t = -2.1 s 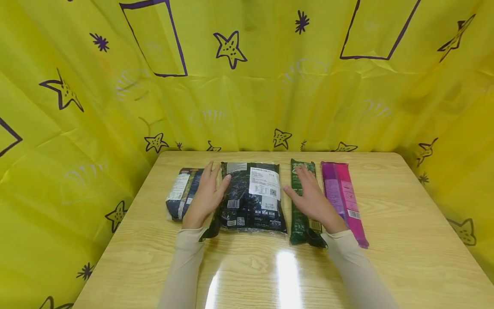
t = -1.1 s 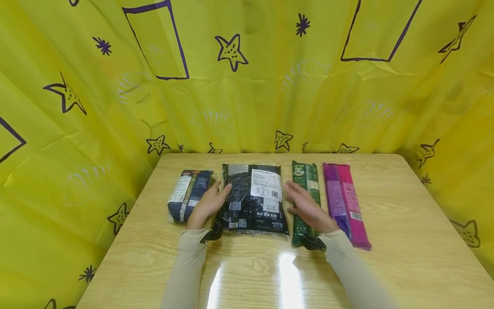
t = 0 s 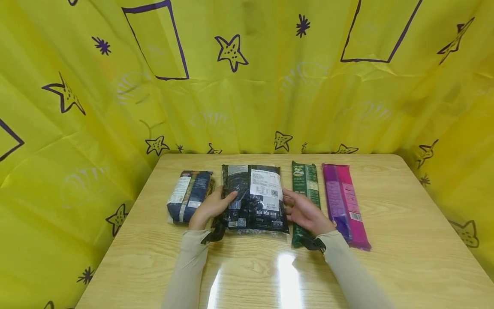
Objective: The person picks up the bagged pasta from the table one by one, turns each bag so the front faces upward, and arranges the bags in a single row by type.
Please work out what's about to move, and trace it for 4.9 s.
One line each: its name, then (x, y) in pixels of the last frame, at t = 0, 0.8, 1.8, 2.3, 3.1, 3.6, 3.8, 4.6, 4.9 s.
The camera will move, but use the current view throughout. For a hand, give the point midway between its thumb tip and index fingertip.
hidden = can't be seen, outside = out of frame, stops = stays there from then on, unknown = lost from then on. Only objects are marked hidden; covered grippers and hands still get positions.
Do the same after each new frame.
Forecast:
black bag of penne pasta: (254, 197) (253, 197) (254, 196) (256, 195) (273, 195) (287, 194) (293, 193) (297, 191) (290, 190)
right hand: (283, 190) (281, 190) (281, 190) (283, 187) (300, 183) (311, 178) (318, 174) (317, 162) (308, 163)

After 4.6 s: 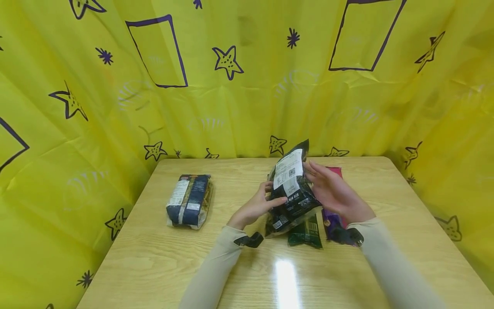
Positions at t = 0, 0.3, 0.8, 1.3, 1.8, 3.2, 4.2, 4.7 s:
black bag of penne pasta: (291, 190) (285, 189) (275, 188) (267, 185) (262, 185) (248, 186) stops
left hand: (284, 190) (278, 190) (268, 192) (258, 192) (249, 179) (234, 188) (229, 190) (229, 190)
right hand: (309, 162) (301, 163) (286, 166) (272, 173) (267, 179) (282, 172) (277, 188) (279, 190)

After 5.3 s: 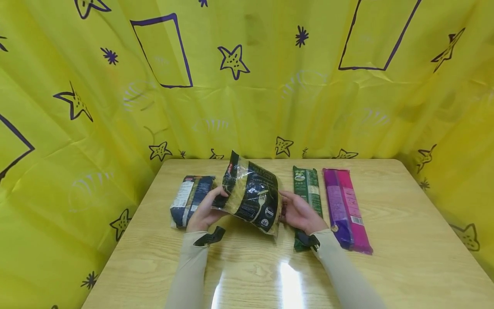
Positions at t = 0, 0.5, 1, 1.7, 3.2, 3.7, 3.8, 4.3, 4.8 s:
right hand: (278, 194) (279, 193) (283, 188) (293, 182) (288, 185) (289, 186) (289, 186) (290, 186) (305, 175)

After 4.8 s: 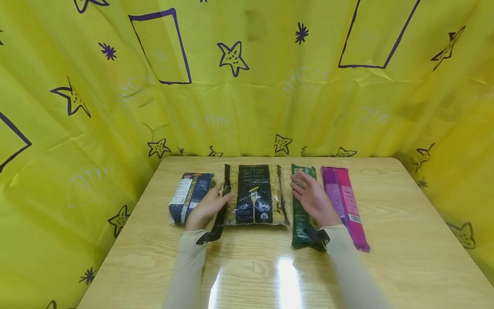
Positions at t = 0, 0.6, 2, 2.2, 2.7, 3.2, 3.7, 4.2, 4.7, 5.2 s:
left hand: (231, 187) (265, 170) (303, 195) (305, 196) (307, 200) stops
right hand: (304, 173) (325, 159) (322, 176) (322, 177) (324, 179) (324, 180) (323, 181) (321, 181) (320, 181) (317, 180)

